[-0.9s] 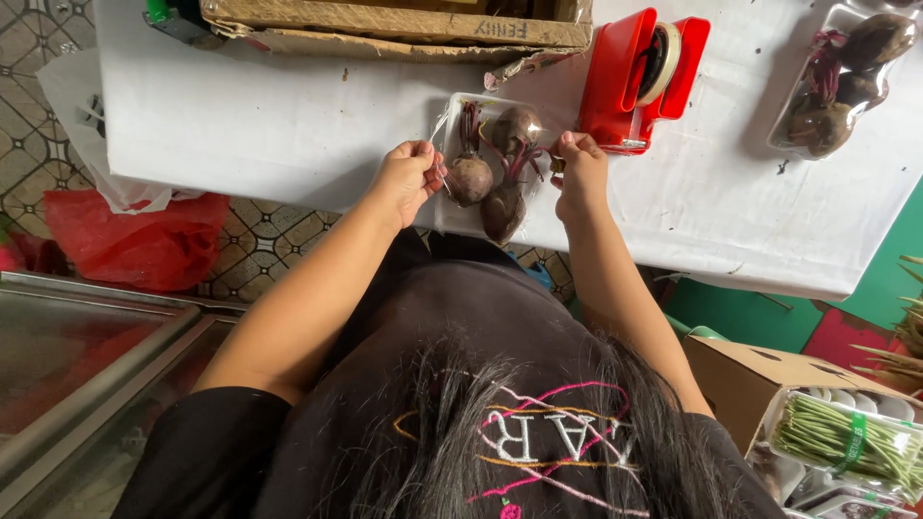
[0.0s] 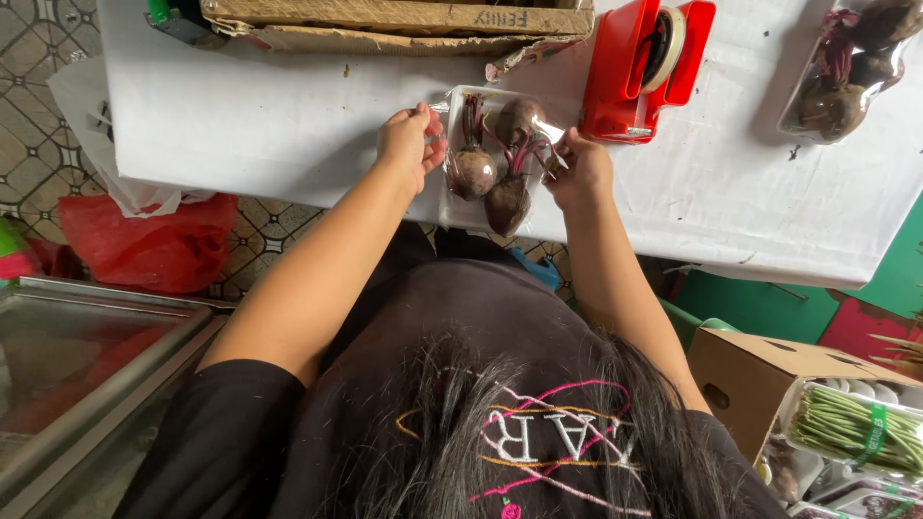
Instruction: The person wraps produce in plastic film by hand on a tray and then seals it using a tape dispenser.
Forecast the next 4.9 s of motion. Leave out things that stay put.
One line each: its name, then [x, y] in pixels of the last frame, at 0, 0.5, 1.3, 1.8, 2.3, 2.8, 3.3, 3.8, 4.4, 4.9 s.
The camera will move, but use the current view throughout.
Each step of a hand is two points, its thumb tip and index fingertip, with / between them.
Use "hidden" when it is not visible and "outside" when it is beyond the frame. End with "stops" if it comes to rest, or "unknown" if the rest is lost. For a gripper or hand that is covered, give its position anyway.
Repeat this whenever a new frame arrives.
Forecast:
white tray of beets in plastic film: [495, 160] [495, 160] [496, 163] [523, 160] [535, 198] [531, 196] [530, 205] [527, 216] [528, 227] [544, 229]
left hand: [425, 101]/[438, 115] [409, 107]/[428, 117] [423, 124]/[429, 136] [451, 113]/[470, 126] [492, 115]/[533, 138] [462, 107]/[511, 93] [467, 123]/[513, 107] [496, 130]/[529, 117] [464, 141]/[519, 139] [470, 137]/[530, 139]
right hand: [573, 130]/[563, 143] [575, 135]/[563, 143] [558, 148]/[552, 153] [572, 146]/[568, 147] [585, 187]/[574, 169] [648, 157]/[635, 168] [639, 164]/[629, 171] [594, 164]/[583, 176] [617, 179]/[599, 186] [656, 183]/[637, 190]

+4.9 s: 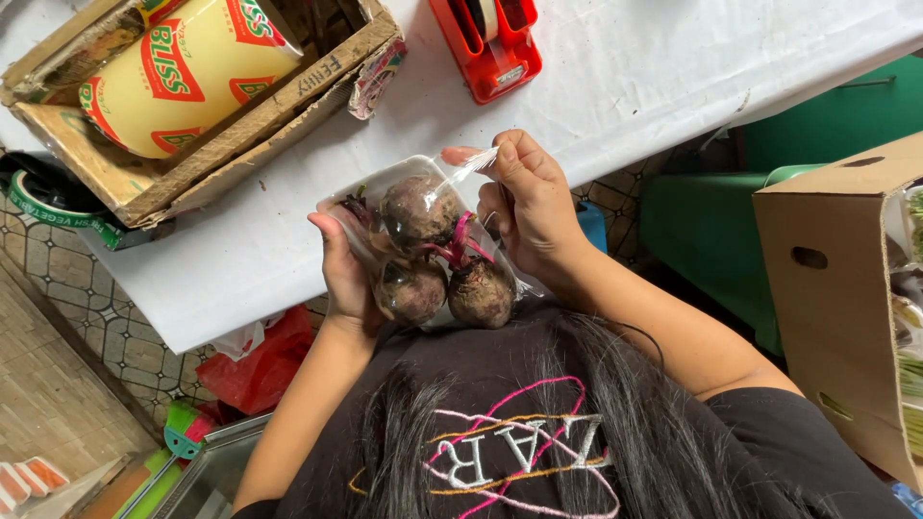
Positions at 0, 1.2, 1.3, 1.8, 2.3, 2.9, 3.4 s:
white tray of beets in plastic film: [421, 245] [419, 233] [412, 230] [387, 170] [499, 233] [477, 241] [476, 241]
left hand: [310, 210]/[384, 167] [317, 197]/[402, 165] [313, 193]/[397, 166] [251, 231]/[311, 158] [404, 248]/[478, 266] [409, 177]/[423, 190] [402, 172]/[400, 182]
right hand: [506, 137]/[496, 152] [469, 141]/[444, 105] [471, 143]/[406, 126] [543, 115]/[447, 131] [457, 97]/[482, 166] [415, 124]/[431, 164] [419, 124]/[418, 179]

